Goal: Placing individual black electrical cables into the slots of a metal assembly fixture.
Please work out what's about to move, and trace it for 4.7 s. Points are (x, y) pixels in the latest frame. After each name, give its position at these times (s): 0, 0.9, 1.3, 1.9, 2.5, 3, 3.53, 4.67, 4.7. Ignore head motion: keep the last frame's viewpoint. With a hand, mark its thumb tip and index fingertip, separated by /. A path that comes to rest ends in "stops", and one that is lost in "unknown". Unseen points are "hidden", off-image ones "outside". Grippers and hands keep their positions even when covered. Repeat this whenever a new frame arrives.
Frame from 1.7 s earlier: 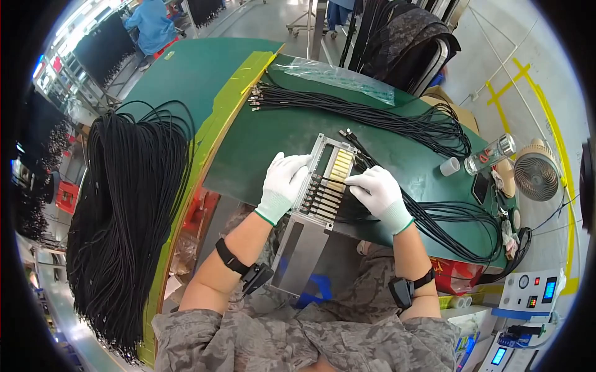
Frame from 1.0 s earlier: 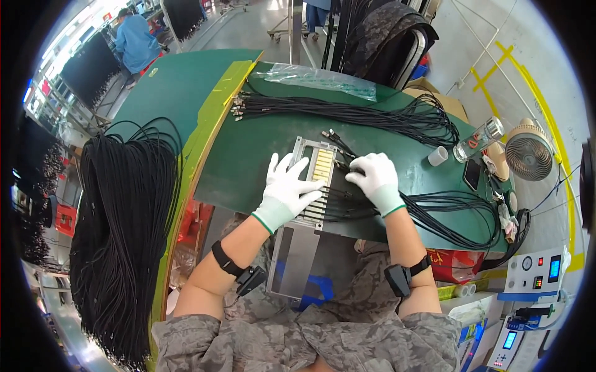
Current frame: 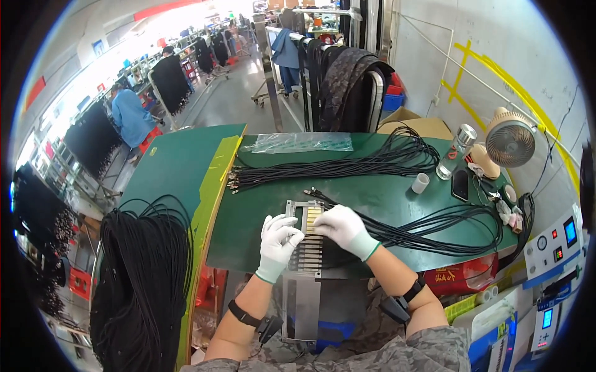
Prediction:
black cable: hidden hidden hidden (340, 208) (344, 203) (345, 198) (324, 221) (325, 229) (325, 229)
left hand: (301, 236)/(298, 233) (285, 226)/(283, 228) (282, 226)/(284, 227) (316, 243)/(317, 229) (322, 241)/(324, 232) (325, 224)/(320, 223) (306, 229)/(299, 230) (302, 232)/(303, 223) (307, 234)/(308, 224)
right hand: (320, 228)/(321, 223) (325, 230)/(328, 228) (330, 231)/(334, 230) (336, 220)/(340, 218) (344, 208)/(345, 205) (334, 205)/(337, 198) (316, 231)/(315, 226) (332, 229)/(330, 226) (331, 230)/(330, 227)

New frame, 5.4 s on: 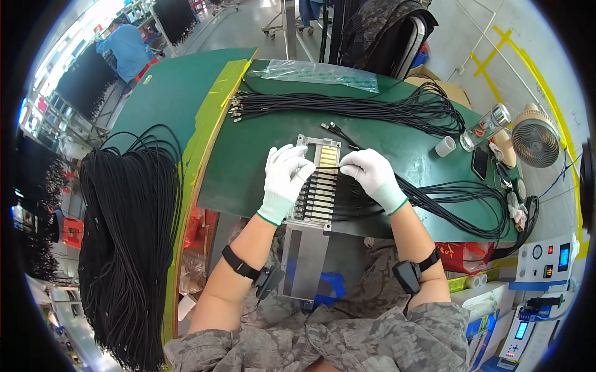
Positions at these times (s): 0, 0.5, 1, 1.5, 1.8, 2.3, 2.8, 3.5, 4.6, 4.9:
black cable: (339, 167) (341, 167) (342, 170) (352, 180) stops
black cable: hidden hidden hidden (355, 162) (321, 166) (339, 164) (340, 160) hidden hidden (350, 178)
black cable: hidden hidden hidden hidden hidden hidden hidden (345, 147) (337, 165) (351, 162)
left hand: (312, 167)/(308, 163) (298, 159)/(296, 158) (322, 176)/(323, 163) (320, 180)/(323, 166) (307, 171)/(305, 167) (299, 158)/(294, 159) (293, 155)/(293, 151) (301, 164)/(307, 151) (325, 166)/(322, 166) (314, 160)/(310, 158)
right hand: (343, 172)/(344, 165) (343, 167)/(345, 165) (341, 164)/(343, 163) (358, 163)/(361, 161) (307, 174)/(311, 170) (342, 167)/(344, 164) (344, 161)/(347, 159) (337, 154)/(340, 153) (331, 169)/(335, 164) (349, 167)/(350, 165)

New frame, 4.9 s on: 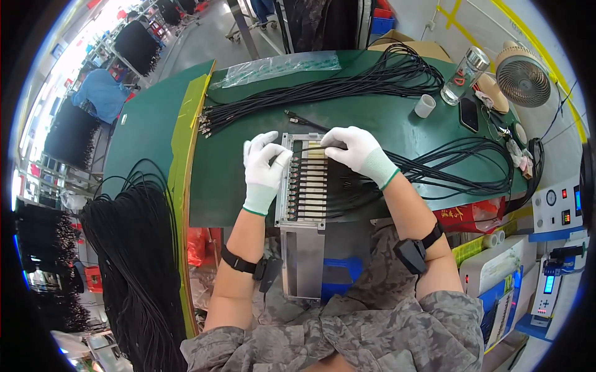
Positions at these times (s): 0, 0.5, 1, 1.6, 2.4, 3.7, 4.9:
left hand: (288, 154)/(284, 154) (279, 148)/(280, 146) (313, 165)/(313, 149) (317, 169)/(314, 150) (286, 141)/(286, 139) (279, 144)/(279, 141) (284, 141)/(281, 142)
right hand: (324, 153)/(326, 150) (332, 147)/(335, 146) (329, 136)/(333, 130) (339, 131)/(342, 130) (339, 137)/(341, 129) stops

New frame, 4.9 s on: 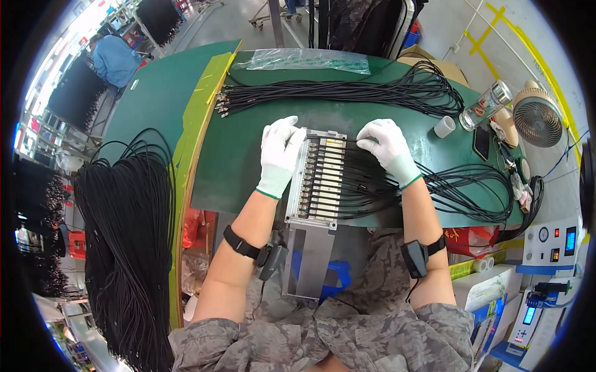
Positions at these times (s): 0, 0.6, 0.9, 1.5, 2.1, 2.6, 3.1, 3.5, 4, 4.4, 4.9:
hinged metal fixture lid: (308, 262) (308, 262) (308, 262) (308, 262) (308, 262) (308, 262) (308, 262) (308, 280) (322, 175) stops
black cable: (356, 141) (352, 146) (350, 148) (346, 153) (346, 153) (346, 153) (346, 153) (346, 153) hidden hidden hidden
black cable: hidden (331, 143) (335, 149) (342, 144) (352, 140) (346, 143) (355, 144) (355, 144) hidden hidden hidden
left hand: (304, 135)/(301, 135) (320, 147)/(316, 149) (326, 148)/(321, 149) (297, 135)/(292, 137) (293, 135)/(292, 134) (293, 134)/(293, 134) (295, 134)/(297, 131) (288, 137)/(294, 132) (215, 243)/(246, 246) unknown
right hand: (360, 142)/(362, 137) (327, 154)/(335, 148) (333, 157)/(340, 151) (348, 146)/(348, 141) (357, 139)/(357, 139) (350, 148)/(339, 142) (341, 246)/(317, 237) (322, 271)/(297, 267) (363, 176)/(368, 156) (401, 204)/(409, 189) (384, 204)/(394, 192)

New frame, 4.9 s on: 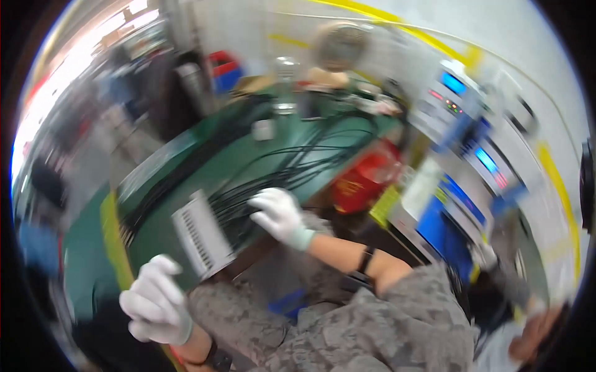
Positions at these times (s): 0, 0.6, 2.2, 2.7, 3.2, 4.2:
left hand: (127, 325)/(165, 319) (172, 229)/(175, 220) unknown
right hand: (256, 216)/(255, 202) (259, 209)/(259, 207) (262, 206)/(259, 207) stops

